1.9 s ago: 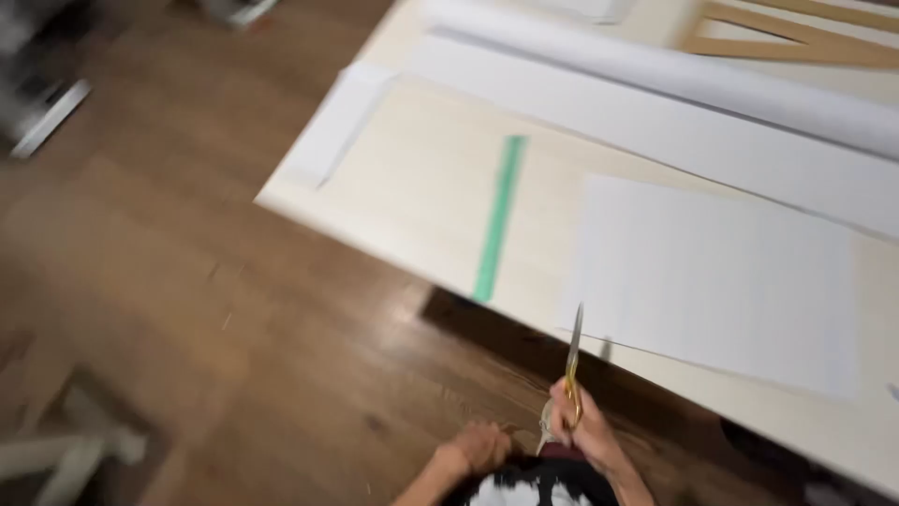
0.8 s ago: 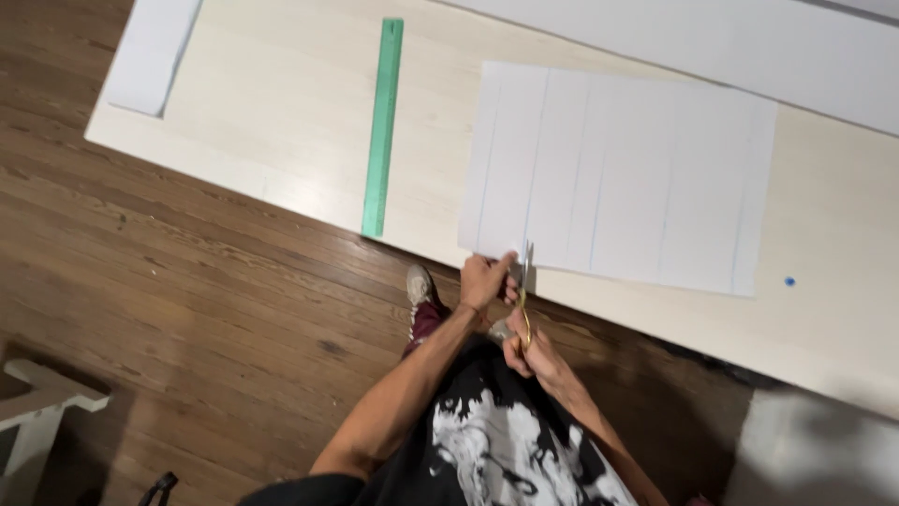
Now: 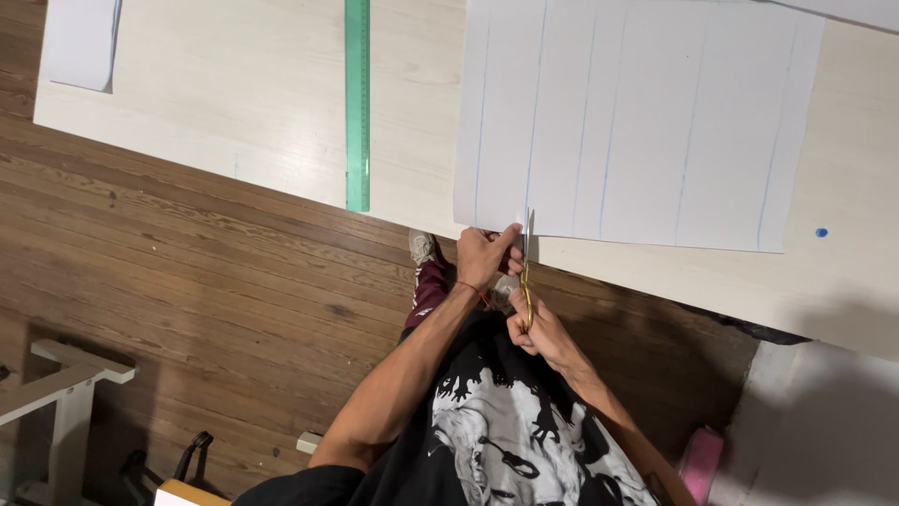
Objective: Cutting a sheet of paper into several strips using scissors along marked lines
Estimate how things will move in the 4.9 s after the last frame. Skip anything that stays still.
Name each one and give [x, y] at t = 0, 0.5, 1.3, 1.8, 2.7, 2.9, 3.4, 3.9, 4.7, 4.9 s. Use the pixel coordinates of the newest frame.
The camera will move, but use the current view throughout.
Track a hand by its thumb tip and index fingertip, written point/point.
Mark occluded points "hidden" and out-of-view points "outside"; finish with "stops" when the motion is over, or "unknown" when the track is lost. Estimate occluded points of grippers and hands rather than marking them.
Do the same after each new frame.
gold-handled scissors: [527, 274] [527, 269] [526, 253] [527, 247] [531, 242] [531, 241] [525, 235] [526, 217] [529, 185] [530, 177]
white paper sheet with blue lines: [636, 119] [631, 123] [626, 122] stops
left hand: [518, 227]/[519, 253] [519, 228]/[517, 256] [515, 230]/[512, 258] [514, 232]/[504, 262] [514, 262]/[504, 245] [517, 270]/[529, 239] [526, 273]/[527, 235] [516, 261]/[526, 238] [526, 272]/[530, 240] [525, 269]/[531, 239]
right hand: [516, 288]/[500, 303] [520, 278]/[500, 289] [516, 264]/[498, 275] [518, 255]/[504, 276] [537, 242]/[520, 275] [538, 240]/[521, 272] [509, 231]/[499, 278] [515, 225]/[497, 256] [517, 193]/[510, 223] [519, 185]/[509, 212]

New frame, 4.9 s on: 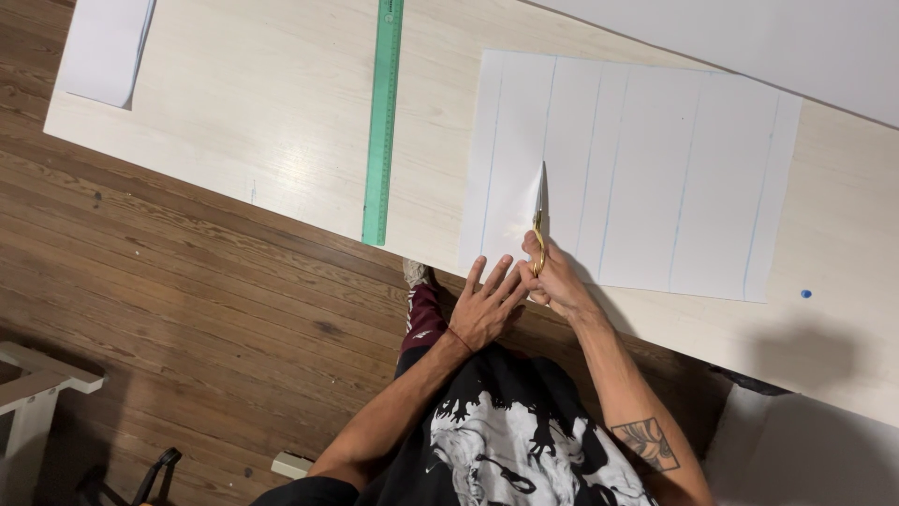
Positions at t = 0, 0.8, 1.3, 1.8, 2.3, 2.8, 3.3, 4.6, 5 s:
gold-handled scissors: [539, 218] [542, 185] [544, 171] [543, 166] [547, 141] [549, 112] [552, 98] [518, 243] [485, 222]
white paper sheet with blue lines: [628, 174] [624, 174] [623, 174] [624, 173] [625, 175] [626, 177] [595, 180] stops
white paper strip: hidden hidden hidden hidden hidden hidden hidden [446, 176] [254, 119]
left hand: [526, 304]/[534, 276] [522, 303]/[535, 271] [522, 303]/[535, 271] [522, 302]/[536, 271] [522, 303]/[536, 272] [521, 302]/[536, 274] [519, 301]/[536, 272] [390, 254]/[385, 240] [154, 121]/[157, 130]
right hand: [529, 226]/[516, 249] [533, 192]/[524, 214] [537, 175]/[529, 205] [531, 169]/[531, 197] [537, 144]/[537, 176] [540, 112]/[541, 147] [540, 98]/[542, 132] [492, 273]/[521, 241] [451, 243]/[490, 211]

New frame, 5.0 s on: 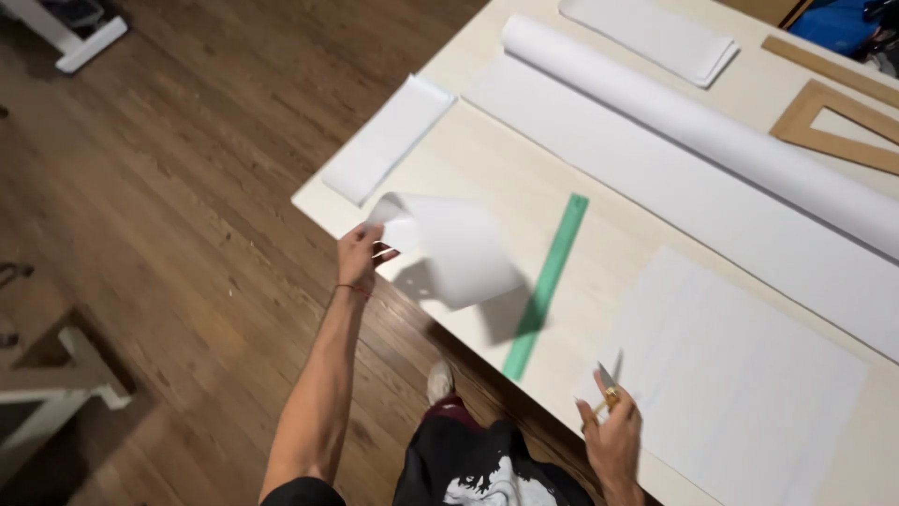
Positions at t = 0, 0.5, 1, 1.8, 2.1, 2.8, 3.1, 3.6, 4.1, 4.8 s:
gold-handled scissors: [610, 394] [595, 385] [599, 385] [585, 383] [613, 438] [657, 438] [643, 460] outside stops
white paper sheet with blue lines: [723, 387] [723, 387] [723, 387] [723, 387] [723, 387] [723, 387] [723, 387] [723, 387] [656, 363] [660, 367]
white paper strip: [449, 246] [391, 167] [386, 130] [390, 130] [390, 136] [379, 162] stops
left hand: [383, 225]/[382, 231] [404, 108]/[422, 118] [334, 153]/[338, 163] [416, 150]/[380, 105] [417, 155]/[395, 129] [454, 189]/[432, 158] [565, 394]/[569, 368] [589, 431]/[582, 412] [564, 409]/[555, 431] [602, 447]/[596, 460]
right hand: [576, 402]/[611, 384] [562, 374]/[596, 369] [570, 376]/[601, 382] [553, 373]/[575, 374] [593, 415]/[601, 411] [625, 426]/[599, 435] [666, 472]/[618, 474] outside outside outside

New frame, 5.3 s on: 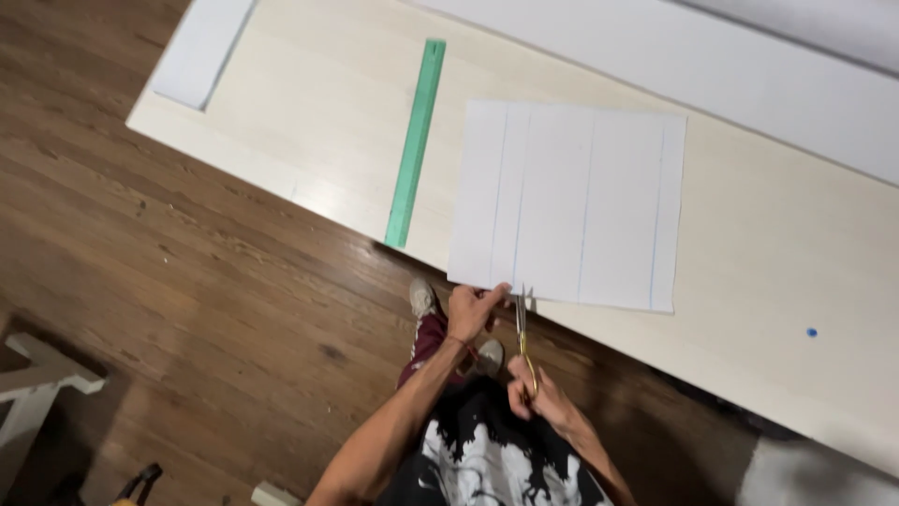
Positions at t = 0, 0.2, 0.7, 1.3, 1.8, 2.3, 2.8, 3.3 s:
gold-handled scissors: [523, 343] [520, 331] [516, 327] [515, 326] [513, 326] [514, 318] [515, 304] [517, 304]
right hand: [515, 362]/[520, 397] [511, 347]/[502, 318] [506, 339]/[512, 395] [504, 331]/[507, 383] [499, 344]/[490, 355] [501, 322]/[490, 349] [503, 312]/[491, 322] [510, 313]/[495, 335]

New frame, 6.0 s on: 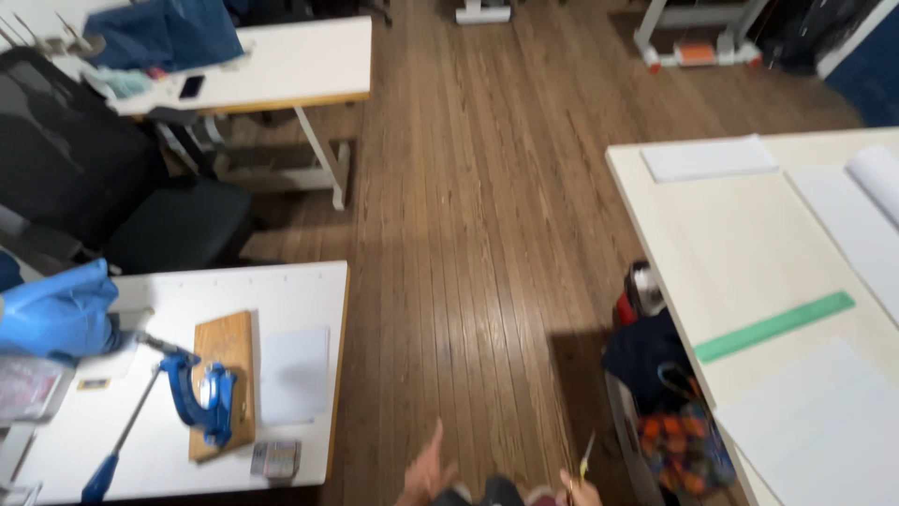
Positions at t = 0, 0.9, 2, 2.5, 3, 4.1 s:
gold-handled scissors: [584, 464] [583, 465] hidden hidden [680, 492] outside
left hand: [459, 464]/[438, 416] [458, 479]/[457, 471] [450, 479]/[464, 479] unknown

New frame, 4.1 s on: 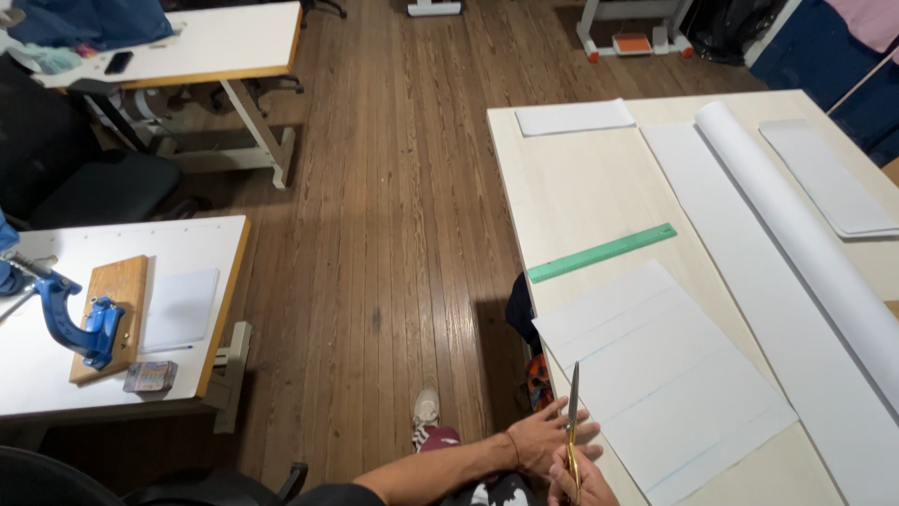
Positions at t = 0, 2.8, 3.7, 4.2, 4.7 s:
gold-handled scissors: [572, 433] [575, 442] [578, 443] [578, 448] [578, 452]
left hand: [572, 482]/[601, 451] [586, 485]/[615, 464] [588, 480]/[606, 467] [577, 416]/[607, 433] [594, 468]/[619, 463]

